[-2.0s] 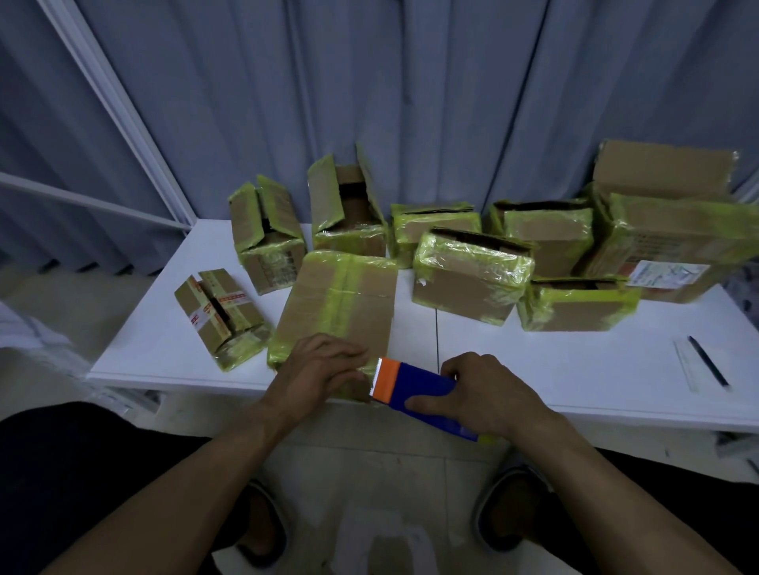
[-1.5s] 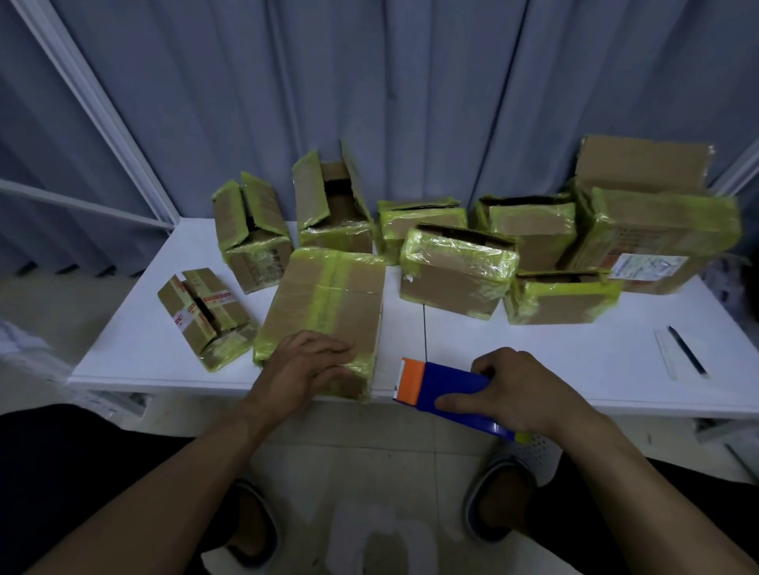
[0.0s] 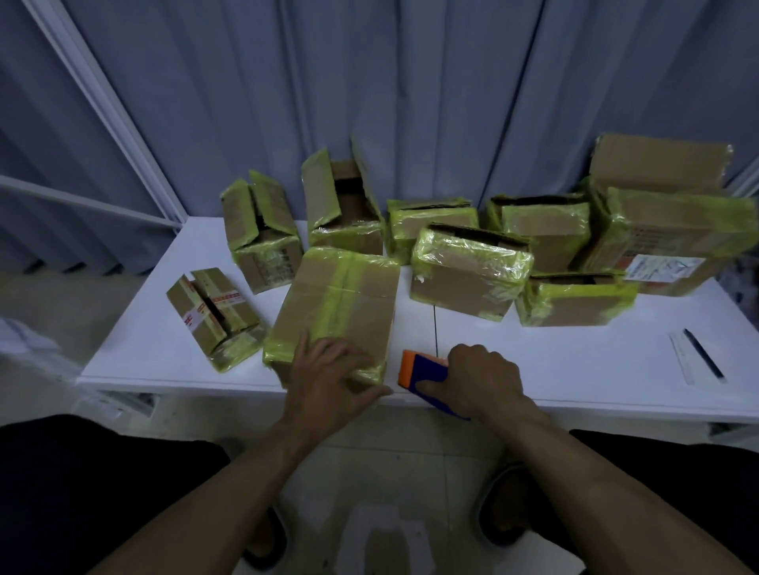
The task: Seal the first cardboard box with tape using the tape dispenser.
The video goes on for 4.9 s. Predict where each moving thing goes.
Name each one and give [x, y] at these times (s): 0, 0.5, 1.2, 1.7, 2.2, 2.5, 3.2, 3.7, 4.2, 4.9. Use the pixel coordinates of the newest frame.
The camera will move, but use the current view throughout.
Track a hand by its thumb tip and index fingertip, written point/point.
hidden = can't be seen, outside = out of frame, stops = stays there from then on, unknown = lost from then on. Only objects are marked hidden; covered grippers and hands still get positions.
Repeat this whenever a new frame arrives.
blue and orange tape dispenser: [432, 379] [442, 374] [441, 346] [448, 346] [437, 346] [425, 360] [391, 385] [389, 378] [393, 394] [388, 382]
closed cardboard box with yellow tape: [336, 315] [334, 319] [353, 330] [356, 319] [350, 316] [350, 311] [364, 304] stops
left hand: [390, 389]/[369, 362] [372, 381]/[373, 357] [280, 357]/[300, 325] [311, 319]/[279, 286] [379, 381]/[371, 329] [313, 367]/[337, 323] [314, 345]/[325, 354] [320, 349]/[327, 360] [330, 361]/[336, 363] [298, 341]/[302, 341]
right hand: [417, 381]/[455, 370] [424, 372]/[466, 379] [431, 342]/[461, 362] [436, 342]/[470, 364] [427, 340]/[459, 365] [415, 352]/[439, 377] [381, 390]/[394, 392] [382, 391]/[389, 379] [383, 411]/[402, 404] [378, 402]/[409, 396]

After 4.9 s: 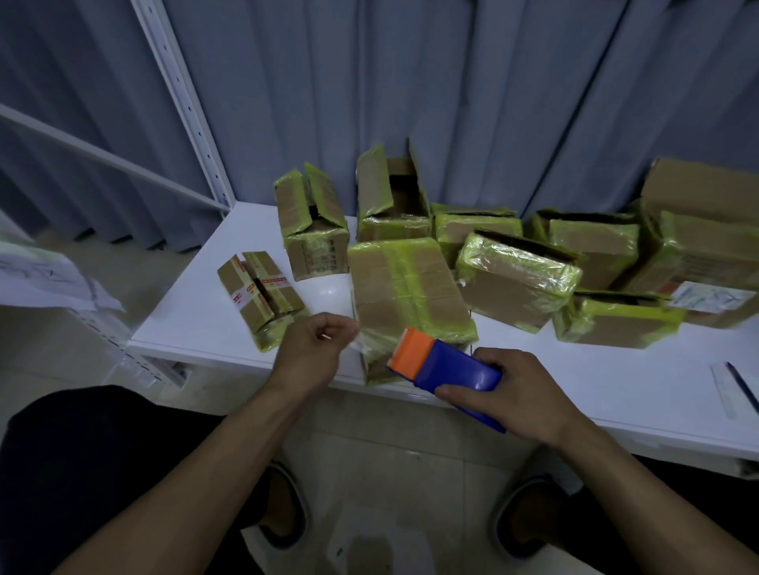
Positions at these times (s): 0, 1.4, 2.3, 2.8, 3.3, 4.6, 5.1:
blue and orange tape dispenser: [447, 373] [420, 349] [423, 347] [427, 348] [423, 351] [447, 353] [450, 359]
left hand: [356, 326]/[359, 326] [347, 353]/[348, 353] [367, 356]/[366, 356] [373, 354]/[377, 343] [370, 352]/[376, 333] [383, 362]/[392, 340] [344, 363]/[372, 338]
right hand: [437, 391]/[466, 389] [398, 357]/[443, 342] [402, 355]/[444, 340] [407, 355]/[449, 344] [403, 357]/[446, 350] [423, 360]/[467, 348] [429, 366]/[476, 360]

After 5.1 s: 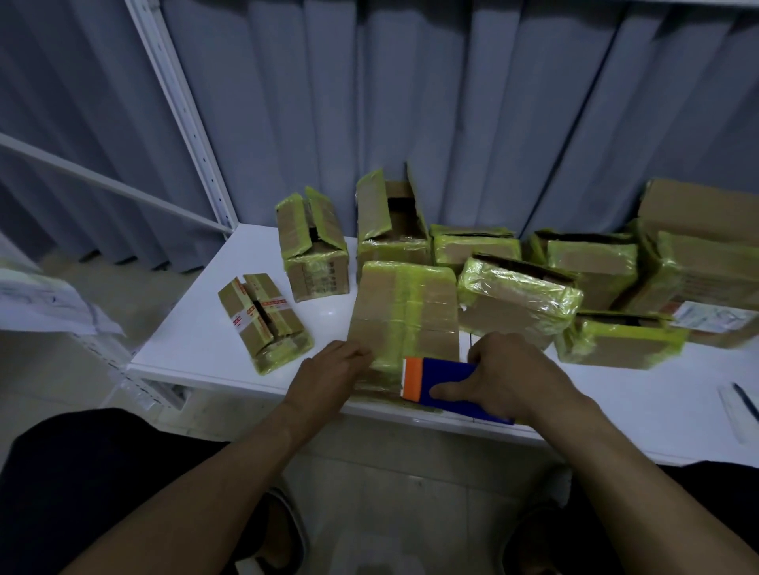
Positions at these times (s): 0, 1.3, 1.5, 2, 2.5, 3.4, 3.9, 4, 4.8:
blue and orange tape dispenser: [448, 385] [462, 393] [463, 390] [463, 392] [472, 398] [469, 398] [494, 411] [501, 414] [464, 408]
closed cardboard box with yellow tape: [403, 327] [397, 330] [389, 332] [387, 332] [384, 332] [380, 328] stops
left hand: [342, 387]/[370, 362] [372, 394]/[389, 369] [362, 391]/[380, 372] [387, 396]/[401, 375] [380, 389]/[393, 379] [397, 393]/[405, 379] [390, 377]/[395, 375] [391, 377]/[396, 375] [406, 394]/[414, 378]
right hand: [427, 393]/[475, 386] [441, 394]/[488, 393] [443, 393]/[490, 387] [440, 394]/[483, 389] [453, 400]/[497, 399] [448, 400]/[491, 400] [474, 411]/[524, 419] [479, 413]/[524, 421] [441, 402]/[484, 407]

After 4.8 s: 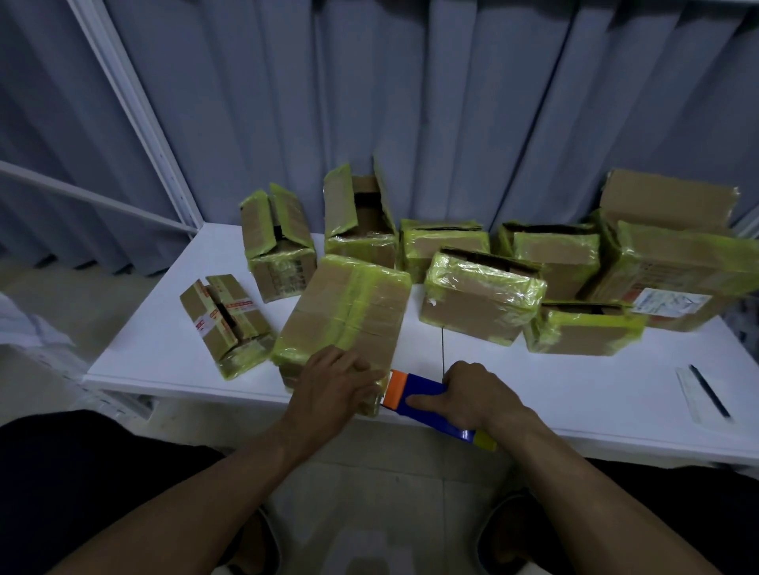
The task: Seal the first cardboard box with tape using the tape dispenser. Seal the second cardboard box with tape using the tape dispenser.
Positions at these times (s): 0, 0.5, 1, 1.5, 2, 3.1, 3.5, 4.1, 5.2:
blue and orange tape dispenser: [431, 403] [417, 400] [439, 387] [423, 375] [324, 307] [246, 236] [261, 243] [278, 270] [413, 360]
closed cardboard box with yellow tape: [346, 326] [346, 326] [346, 328] [349, 337] [211, 241] [197, 221] [192, 217] [192, 226] [192, 226]
small cardboard box with red and white tape: [228, 325] [228, 325] [228, 325] [228, 325] [228, 325] [228, 325] [228, 325] [251, 338] [386, 386]
left hand: [373, 392]/[380, 376] [382, 390]/[381, 376] [390, 362]/[372, 343] [332, 376]/[297, 345] [186, 315]/[105, 282] [188, 226]/[163, 215] [222, 238]/[217, 229] [247, 310]/[227, 300] [339, 408]/[358, 372]
right hand: [407, 398]/[450, 401] [405, 396]/[442, 392] [423, 377]/[468, 395] [412, 364]/[450, 394] [320, 303]/[367, 340] [234, 226]/[264, 251] [249, 230]/[277, 255] [265, 258]/[293, 278] [402, 342]/[431, 371]

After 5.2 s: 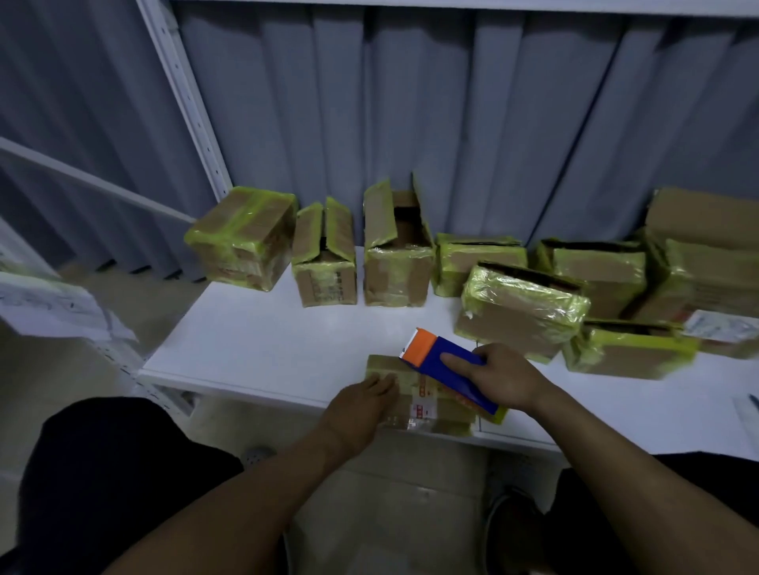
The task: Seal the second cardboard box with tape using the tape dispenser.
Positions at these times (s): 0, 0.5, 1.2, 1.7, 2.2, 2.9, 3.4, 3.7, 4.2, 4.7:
blue and orange tape dispenser: [453, 371] [432, 359] [425, 361] [418, 365] [430, 360] [417, 376] [411, 377] [414, 377] [425, 377] [424, 376]
left hand: [375, 416]/[395, 381] [360, 320]/[369, 329] [353, 314]/[369, 339] [358, 336]/[366, 347] [329, 337]/[332, 348] [341, 382]/[340, 389] [362, 392]/[348, 392] [359, 384]/[372, 406] [383, 410]/[380, 354] [387, 407]/[378, 365]
right hand: [443, 352]/[470, 383] [430, 337]/[442, 371] [420, 356]/[434, 369] [408, 357]/[431, 373] [416, 345]/[454, 368] [387, 371]/[429, 361] [386, 372]/[429, 366] [389, 373]/[430, 364] [407, 368]/[435, 373] [408, 365]/[439, 374]

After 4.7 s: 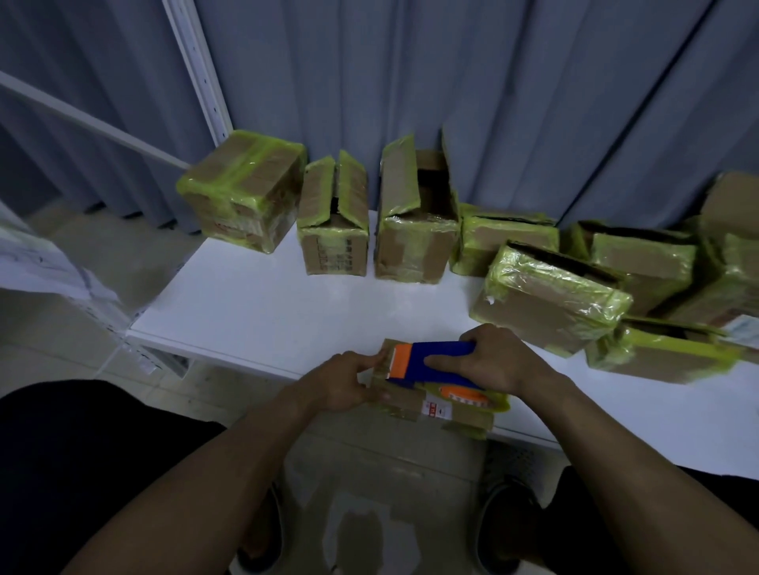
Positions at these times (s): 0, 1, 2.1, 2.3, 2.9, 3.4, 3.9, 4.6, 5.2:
blue and orange tape dispenser: [441, 370] [426, 372] [454, 383] [437, 379] [427, 376] [457, 392] [429, 381] [459, 397] [452, 399]
small cardboard box with red and white tape: [433, 391] [403, 385] [399, 384] [381, 377] [368, 371] [371, 370] [355, 362] [361, 361] [360, 356]
left hand: [396, 397]/[387, 348] [348, 402]/[365, 360] [368, 395]/[371, 350] [349, 383]/[355, 343] [379, 400]/[369, 347] [373, 398]/[374, 348] [375, 410]/[375, 346] [388, 403]/[378, 346] [396, 413]/[391, 355]
right hand: [425, 357]/[458, 369] [407, 356]/[440, 369] [442, 367]/[472, 386] [421, 365]/[447, 382] [418, 360]/[440, 381] [448, 373]/[473, 398] [412, 362]/[435, 380] [450, 375]/[473, 405] [437, 385]/[460, 406]

